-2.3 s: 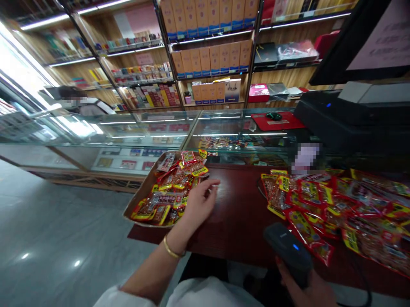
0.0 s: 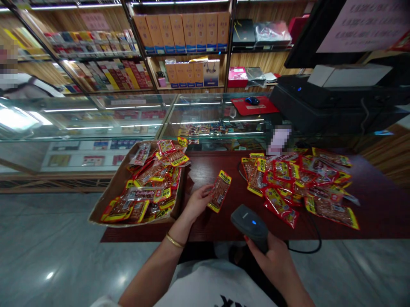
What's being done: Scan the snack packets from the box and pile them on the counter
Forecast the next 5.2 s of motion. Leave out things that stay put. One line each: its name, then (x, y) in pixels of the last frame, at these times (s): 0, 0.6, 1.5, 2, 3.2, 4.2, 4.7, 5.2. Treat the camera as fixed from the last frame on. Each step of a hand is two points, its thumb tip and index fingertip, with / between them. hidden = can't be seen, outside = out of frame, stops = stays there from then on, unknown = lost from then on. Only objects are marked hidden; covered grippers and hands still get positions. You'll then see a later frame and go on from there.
black handheld barcode scanner: (250, 226) (254, 225) (264, 227) (248, 220) (258, 223) (252, 227) (267, 229) (272, 230)
yellow-ended spicy strip packet: (219, 190) (221, 191) (256, 177) stops
yellow-ended spicy strip packet: hidden hidden hidden (149, 174) (230, 194) (218, 186) (248, 181) (308, 171)
left hand: (217, 197)/(216, 186) (217, 195)/(218, 186) (241, 179)/(246, 169) (146, 184)/(152, 167) (219, 200)/(214, 191) (212, 188)/(210, 183) (238, 181)/(238, 176) (241, 178)/(244, 168)
right hand: (250, 237)/(246, 230) (254, 237)/(250, 230) (260, 237)/(259, 233) (247, 232)/(245, 225) (256, 234)/(253, 229) (252, 239)/(248, 232) (266, 241)/(261, 236) (265, 242)/(265, 244)

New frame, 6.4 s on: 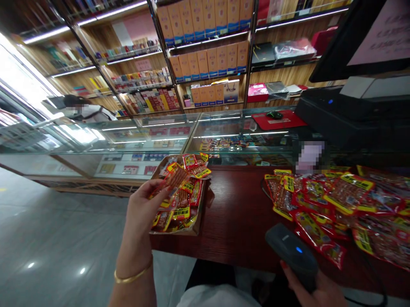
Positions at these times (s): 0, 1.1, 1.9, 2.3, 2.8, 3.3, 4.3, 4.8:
black handheld barcode scanner: hidden (288, 255) (302, 260) (291, 253) (275, 247) (285, 245) (290, 247) (297, 251)
yellow-ended spicy strip packet: (174, 182) (242, 206) (350, 193) stops
small clear snack packet with red label: (171, 165) (171, 165) (171, 165) (171, 165) (171, 165) (190, 177) (239, 208) (251, 206)
left hand: (173, 189)/(168, 186) (240, 204)/(239, 200) (311, 181)/(313, 177) (205, 186)/(208, 181) (176, 171)/(167, 170) unknown

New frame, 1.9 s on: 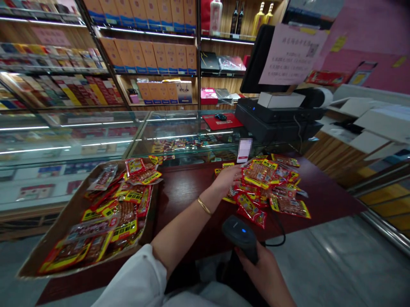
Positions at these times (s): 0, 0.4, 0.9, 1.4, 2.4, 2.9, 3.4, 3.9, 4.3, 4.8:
black handheld barcode scanner: (240, 235) (234, 233) (223, 233) (230, 229) (232, 229) (236, 230) (254, 239) (252, 238) (248, 237) (232, 231)
small clear snack packet with red label: (103, 177) (103, 177) (105, 179) (135, 189) (192, 208) (201, 203) (265, 199) (260, 173) (265, 170) (265, 170)
left hand: (241, 171)/(243, 168) (150, 195)/(154, 188) (114, 184)/(99, 185) unknown
right hand: (240, 248)/(237, 244) (233, 246)/(234, 246) (221, 247)/(221, 240) (227, 242)/(227, 240) (229, 241)/(228, 238) (235, 242)/(233, 239) (251, 250)/(248, 243) (251, 250)/(248, 245) (245, 249)/(245, 248) (227, 249)/(230, 243)

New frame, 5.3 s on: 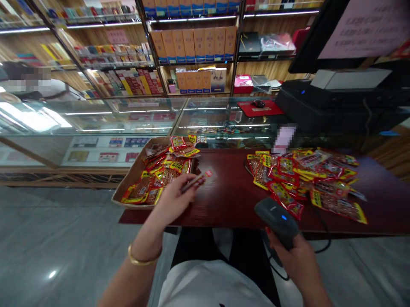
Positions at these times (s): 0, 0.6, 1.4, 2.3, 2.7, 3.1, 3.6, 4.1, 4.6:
black handheld barcode scanner: (277, 220) (267, 204) (261, 206) (284, 220) (255, 215) (253, 212) (255, 210) (256, 209) (258, 205)
long clear snack packet with red label: (195, 181) (238, 167) (239, 169) (297, 193) stops
yellow-ended spicy strip packet: hidden hidden hidden hidden hidden hidden hidden (143, 181) (238, 167)
left hand: (195, 188)/(197, 179) (235, 167)/(238, 166) (235, 167)/(239, 166) (265, 182)/(272, 175) (156, 180)/(158, 175) (151, 185)/(144, 183) (143, 174)/(142, 169) (140, 181)/(140, 181) (236, 169)/(238, 168)
right hand: (269, 230)/(270, 230) (262, 212)/(261, 211) (258, 215)/(257, 207) (279, 230)/(276, 229) (250, 226)/(252, 224) (249, 224)/(250, 223) (250, 220)/(250, 224) (251, 220)/(251, 223) (252, 213)/(252, 220)

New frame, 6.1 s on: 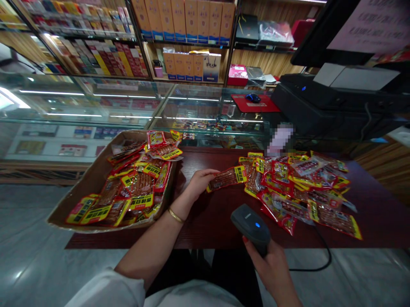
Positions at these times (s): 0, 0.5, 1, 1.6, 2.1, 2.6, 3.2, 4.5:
black handheld barcode scanner: (251, 227) (252, 225) (257, 224) (256, 225) (254, 226) (254, 224) (258, 222) (258, 221)
yellow-ended spicy strip packet: (227, 178) (225, 177) (250, 159) stops
yellow-ended spicy strip packet: hidden hidden hidden hidden (112, 209) (170, 194) (223, 181) (225, 176)
left hand: (217, 177)/(220, 174) (217, 176)/(218, 172) (243, 162)/(240, 156) (133, 180)/(139, 171) (117, 212)/(121, 204) unknown
right hand: (246, 239)/(245, 235) (246, 236)/(245, 233) (250, 234)/(248, 236) (246, 239)/(247, 237) (247, 239)/(248, 237) (247, 238)/(248, 238) (249, 231)/(247, 233) (249, 230)/(248, 236)

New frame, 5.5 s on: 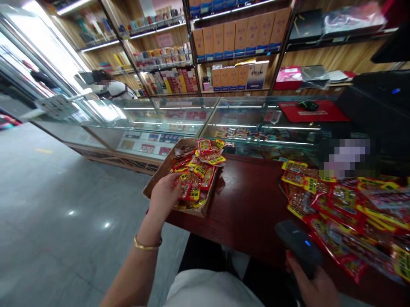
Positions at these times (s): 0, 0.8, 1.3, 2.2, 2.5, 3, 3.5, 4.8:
black handheld barcode scanner: (299, 245) (293, 237) (286, 234) (291, 231) (289, 230) (285, 235) (293, 232) (292, 239)
small red snack packet: hidden (187, 171) (251, 196) (255, 186) (245, 191) (243, 188) (297, 164) (302, 170)
left hand: (181, 182)/(185, 176) (195, 179)/(195, 175) (250, 200)/(252, 187) (250, 188)/(245, 179) (245, 183)/(240, 182) (241, 182)/(237, 180) (290, 162)/(288, 160) (163, 179)/(165, 177)
right hand: (288, 255)/(289, 261) (287, 248)/(287, 255) (281, 243)/(280, 247) (287, 242)/(285, 241) (284, 240)/(283, 237) (281, 245)/(278, 243) (286, 239)/(285, 247) (283, 248)/(284, 250)

